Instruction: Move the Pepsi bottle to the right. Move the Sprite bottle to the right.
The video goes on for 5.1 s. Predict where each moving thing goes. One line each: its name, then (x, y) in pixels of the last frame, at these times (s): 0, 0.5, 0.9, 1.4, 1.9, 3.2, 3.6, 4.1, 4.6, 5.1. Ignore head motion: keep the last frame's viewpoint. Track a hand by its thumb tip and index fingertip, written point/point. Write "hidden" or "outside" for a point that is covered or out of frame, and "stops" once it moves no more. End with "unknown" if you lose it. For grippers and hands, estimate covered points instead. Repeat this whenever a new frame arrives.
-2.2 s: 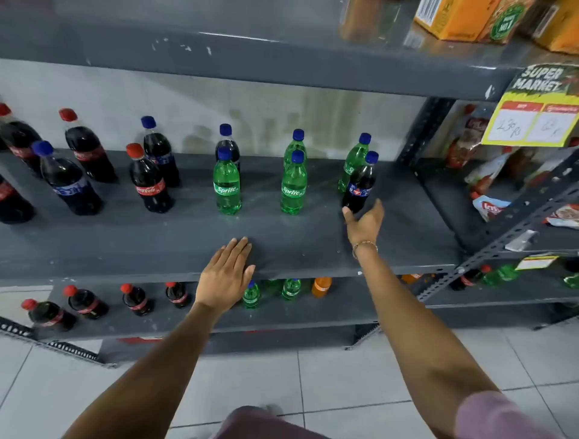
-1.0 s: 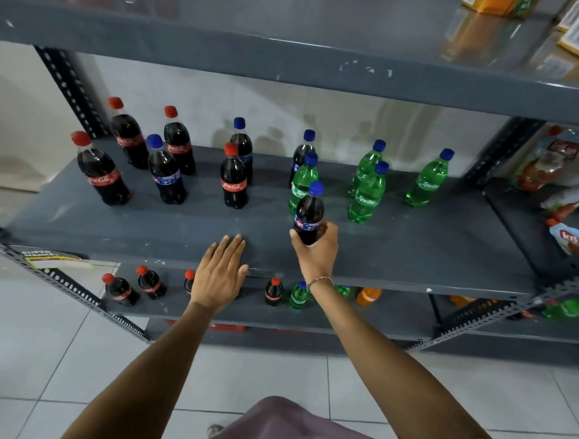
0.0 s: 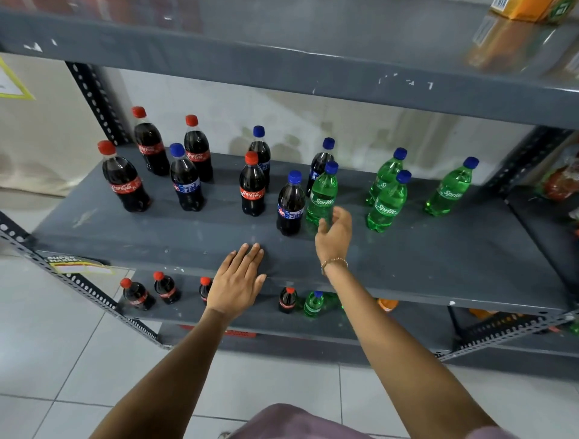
Pepsi bottle with blue cap: (290, 206) (290, 206) (290, 206) (290, 206) (290, 206) (291, 203) (314, 201) (319, 192) stops
green Sprite bottle: (322, 196) (326, 201) (380, 235) (458, 228) (456, 212) stops
left hand: (262, 270)/(255, 256) (262, 271)/(253, 253) (296, 275)/(286, 258) (346, 280)/(330, 265) (348, 279)/(333, 264) (261, 269)/(250, 257) (260, 268)/(250, 257) (260, 269)/(251, 255) (261, 270)/(249, 251) (165, 259)/(151, 241)
right hand: (323, 224)/(332, 212) (318, 219)/(331, 203) (374, 253)/(387, 233) (447, 245)/(463, 230) (446, 230)/(461, 217) (276, 227)/(298, 214) (308, 222)/(317, 209) (315, 217)/(321, 202) (313, 218)/(331, 201) (253, 219)/(270, 203)

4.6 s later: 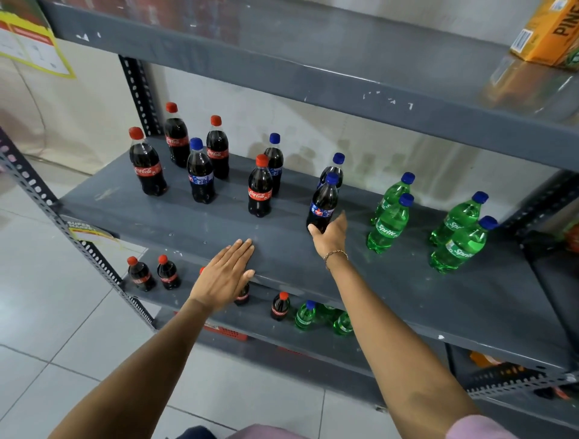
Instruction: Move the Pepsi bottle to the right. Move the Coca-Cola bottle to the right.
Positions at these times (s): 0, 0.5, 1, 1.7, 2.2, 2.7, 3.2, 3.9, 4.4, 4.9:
Coca-Cola bottle with red cap: (260, 188) (260, 188) (255, 192) (185, 198) (164, 184) stops
Pepsi bottle with blue cap: (201, 174) (201, 174) (201, 174) (201, 174) (201, 174) (201, 174) (202, 175) (247, 198) (262, 187) (259, 189)
left hand: (252, 266)/(246, 248) (166, 241)/(158, 223) (148, 237)/(151, 221) (145, 236)/(142, 218) (145, 236)/(142, 220) (144, 234)/(142, 219) (143, 235)/(142, 219) (173, 245)/(179, 233) (174, 246)/(179, 233) (163, 244)/(170, 230)
right hand: (313, 227)/(333, 214) (254, 218)/(273, 206) (244, 212)/(260, 198) (169, 221)/(196, 208) (149, 208)/(176, 199) (205, 207)/(214, 196) (195, 198)/(212, 184) (245, 222)/(257, 205) (260, 212)/(271, 193) (259, 221)/(275, 205)

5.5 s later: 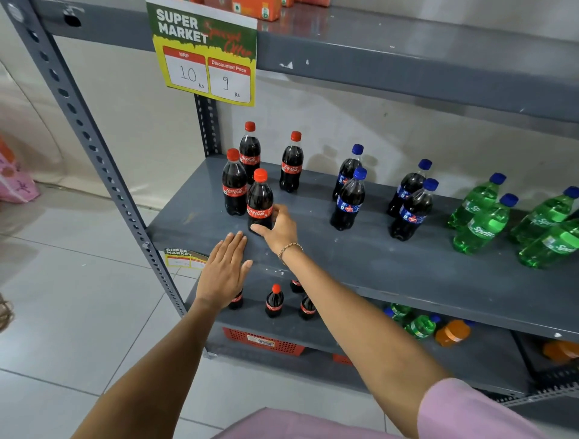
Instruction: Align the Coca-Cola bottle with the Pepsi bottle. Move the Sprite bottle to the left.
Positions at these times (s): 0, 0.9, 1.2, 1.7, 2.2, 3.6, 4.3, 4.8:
Coca-Cola bottle with red cap: (260, 204) (284, 189) stops
left hand: (249, 257)/(240, 242) (248, 254)/(242, 242) (270, 224)/(259, 203) (287, 217)/(270, 194) (286, 220)/(272, 199) (349, 232)/(330, 222) (409, 236)/(389, 216) (416, 244)/(400, 240)
right hand: (254, 228)/(270, 212) (277, 216)/(295, 203) (339, 214)/(347, 219) (336, 225)/(353, 209) (332, 225)/(349, 212) (408, 239)/(419, 226) (464, 248)/(478, 233) (503, 250)/(510, 249)

